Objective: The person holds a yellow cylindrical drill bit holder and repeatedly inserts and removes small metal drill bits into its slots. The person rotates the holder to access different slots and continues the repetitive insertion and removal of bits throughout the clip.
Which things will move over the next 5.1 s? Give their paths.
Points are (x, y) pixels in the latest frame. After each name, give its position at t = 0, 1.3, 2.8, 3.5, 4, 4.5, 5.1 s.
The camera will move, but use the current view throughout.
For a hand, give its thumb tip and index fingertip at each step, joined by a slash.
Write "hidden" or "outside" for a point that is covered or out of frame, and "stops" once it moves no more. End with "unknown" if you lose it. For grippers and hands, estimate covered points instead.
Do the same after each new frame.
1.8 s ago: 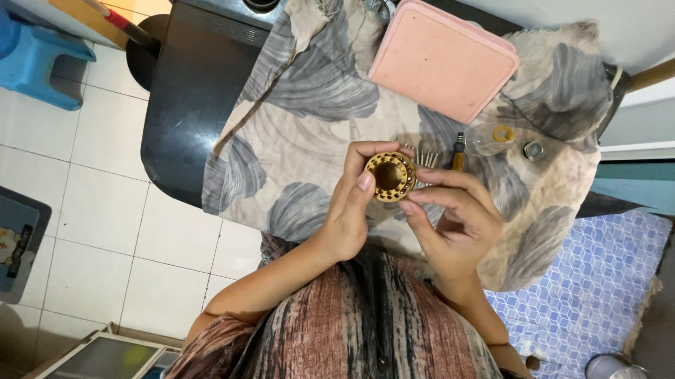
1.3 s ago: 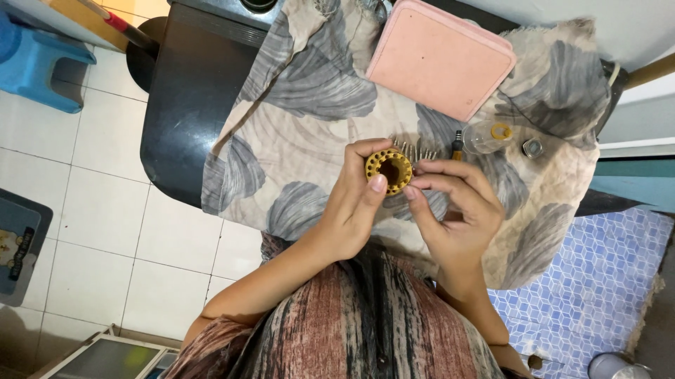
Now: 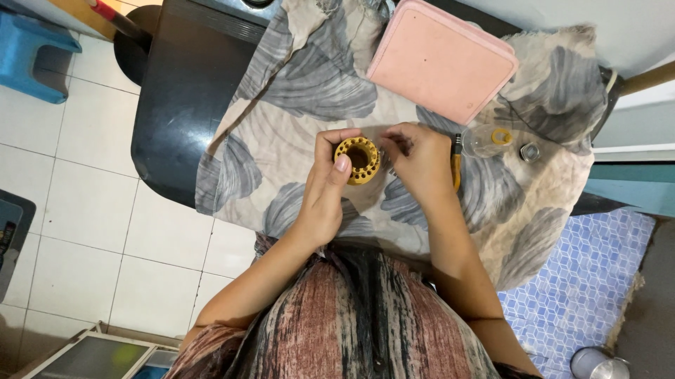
yellow cylindrical bit holder: (358, 160) (384, 183) (353, 166) (387, 188) (388, 185) (383, 182) (349, 170)
left hand: (343, 155)/(357, 136) (366, 184)/(392, 154) (329, 158)/(359, 141) (371, 188)/(396, 159) (380, 187)/(395, 162) (377, 181)/(385, 161) (338, 164)/(351, 148)
right hand: (383, 140)/(387, 131) (402, 202)/(414, 192) (387, 154)/(393, 140) (407, 206)/(419, 197) (409, 202)/(419, 193) (427, 189)/(437, 186) (387, 139)/(389, 135)

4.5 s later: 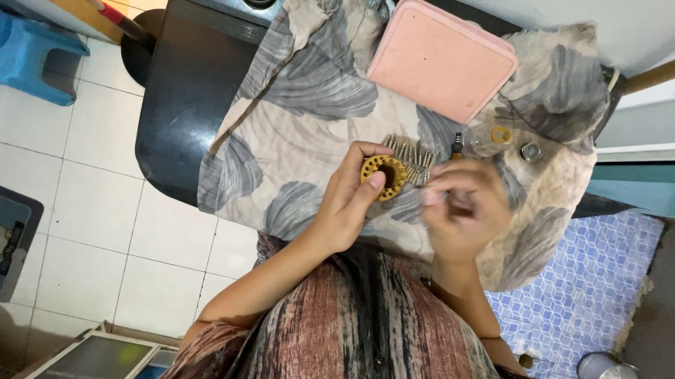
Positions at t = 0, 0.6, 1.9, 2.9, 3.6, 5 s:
yellow cylindrical bit holder: (384, 177) (350, 165) (383, 177) (360, 167) (357, 168) (385, 181)
small metal bit: hidden hidden (400, 190) (434, 153) hidden hidden
left hand: (378, 176)/(386, 157) (338, 159)/(352, 144) (357, 174)/(397, 151) (343, 151)/(372, 146) (337, 150)/(371, 146) (363, 161)/(403, 159)
right hand: (428, 184)/(437, 181) (388, 136)/(391, 133) (398, 198)/(410, 188) (445, 156)/(452, 143) (382, 159)/(383, 146) (403, 195)/(411, 185)

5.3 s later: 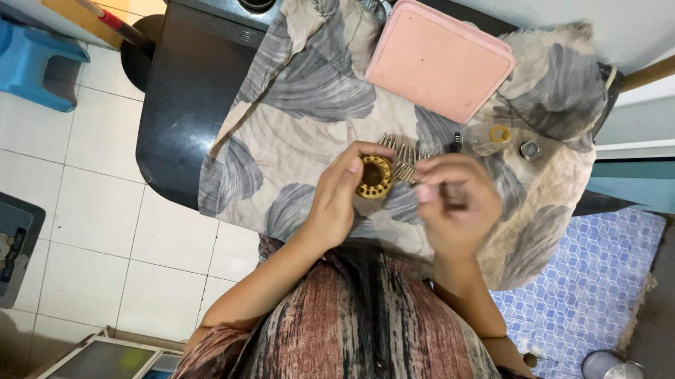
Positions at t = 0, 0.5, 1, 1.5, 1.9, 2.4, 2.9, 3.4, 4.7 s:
yellow cylindrical bit holder: (373, 176) (353, 166) (354, 166) (372, 180) (374, 186) (362, 174) (343, 166) (346, 167) (427, 178)
yellow and black screwdriver handle: (457, 143) (457, 143) (457, 143) (457, 143) (457, 143) (457, 143) (457, 143) (457, 143) (521, 165)
small metal bit: (416, 183) (386, 135) hidden hidden hidden hidden hidden hidden hidden
small metal bit: hidden hidden hidden (398, 181) (393, 193) (423, 164) hidden hidden hidden
left hand: (353, 156)/(386, 157) (330, 148)/(365, 146) (332, 145)/(369, 144) (350, 153)/(391, 162) (359, 162)/(400, 170) (345, 151)/(379, 157) (322, 147)/(356, 146) (325, 148)/(361, 147) (422, 180)/(428, 152)
right hand: (422, 179)/(428, 176) (393, 137)/(390, 128) (383, 133)/(382, 123) (398, 195)/(405, 183) (393, 201)/(401, 188) (437, 152)/(445, 149) (379, 154)/(381, 141) (385, 154)/(388, 139) (473, 194)/(512, 171)

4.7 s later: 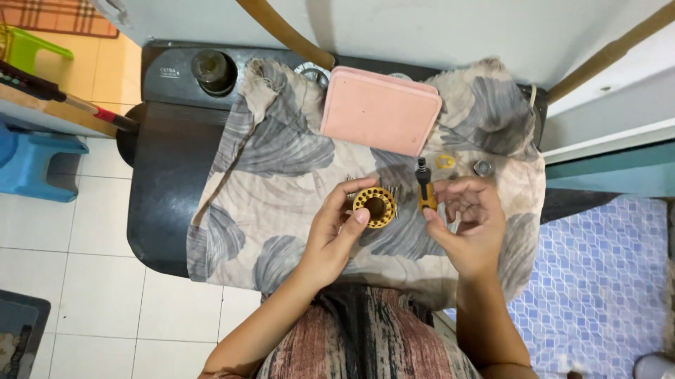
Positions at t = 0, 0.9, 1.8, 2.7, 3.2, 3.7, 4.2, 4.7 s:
yellow cylindrical bit holder: (374, 207) (363, 209) (362, 207) (357, 194) (353, 192) (357, 194) (364, 197) (362, 198)
yellow and black screwdriver handle: (425, 186) (392, 199) (375, 217) (420, 188) (414, 193) (403, 194) (420, 190) (414, 187)
left hand: (368, 210)/(374, 184) (384, 223)/(372, 189) (379, 227)/(371, 187) (363, 212)/(354, 176) (359, 210)/(350, 175) (362, 212)/(354, 176) (369, 214)/(362, 179) (368, 216)/(362, 179)
right hand: (427, 213)/(453, 188) (389, 211)/(394, 185) (384, 228)/(385, 195) (413, 191)/(419, 187) (415, 194)/(421, 183) (403, 211)/(414, 199) (414, 201)/(423, 194) (397, 214)/(401, 193)

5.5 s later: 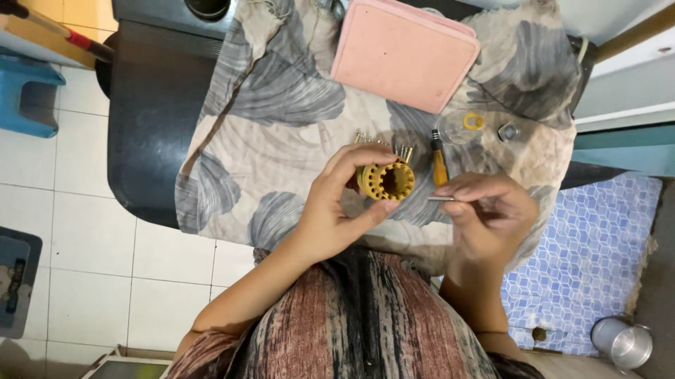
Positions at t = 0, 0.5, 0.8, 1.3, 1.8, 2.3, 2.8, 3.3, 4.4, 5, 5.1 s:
yellow cylindrical bit holder: (387, 181) (381, 195) (379, 194) (380, 191) (369, 176) (365, 171) (369, 175) (384, 199) (380, 199) (372, 187) (371, 186)
small metal bit: (441, 198) (422, 202) (415, 200) (411, 195) hidden hidden hidden hidden hidden hidden hidden
small metal bit: hidden hidden hidden hidden hidden (412, 179) (415, 176) (424, 209) (415, 204) hidden hidden
left hand: (391, 204)/(388, 159) (390, 217)/(372, 179) (381, 216)/(371, 184) (397, 212)/(372, 175) (388, 197)/(360, 157) (383, 193)/(358, 154) (385, 199)/(365, 157) (389, 224)/(393, 178) (388, 226)/(393, 175) (386, 210)/(382, 164) (383, 209)/(379, 164)
right hand: (448, 203)/(458, 201) (433, 203)/(446, 199) (425, 203)/(436, 199) (416, 199)/(425, 189) (419, 179)/(424, 167) (408, 182)/(424, 173) (418, 184)/(417, 166) (433, 210)/(442, 201) (412, 208)/(415, 188) (413, 183)/(415, 169) (409, 190)/(409, 172)

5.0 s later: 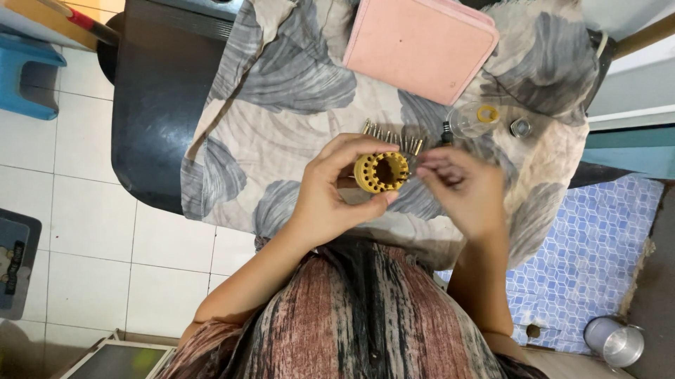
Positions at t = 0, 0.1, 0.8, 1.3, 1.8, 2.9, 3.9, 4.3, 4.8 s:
yellow cylindrical bit holder: (381, 172) (380, 170) (380, 174) (392, 190) (391, 190) (373, 170) (378, 170) (388, 186) (384, 187)
small metal bit: hidden hidden (410, 174) (427, 188) (424, 185) hidden hidden hidden hidden
small metal bit: hidden hidden hidden hidden hidden hidden (409, 174) (435, 192) (417, 186)
left hand: (394, 195)/(392, 148) (391, 194)/(388, 147) (392, 197)/(390, 149) (390, 214)/(401, 166) (391, 214)/(402, 165) (391, 192)/(384, 145) (390, 194)/(391, 145) (406, 212)/(384, 164) (406, 211)/(381, 164)
right hand: (419, 170)/(422, 156) (414, 178)/(415, 159) (411, 179)/(412, 168) (442, 188)/(444, 190) (444, 180)/(444, 180) (409, 178)/(415, 161) (407, 178)/(414, 171) (442, 194)/(459, 191) (423, 191)/(438, 188)

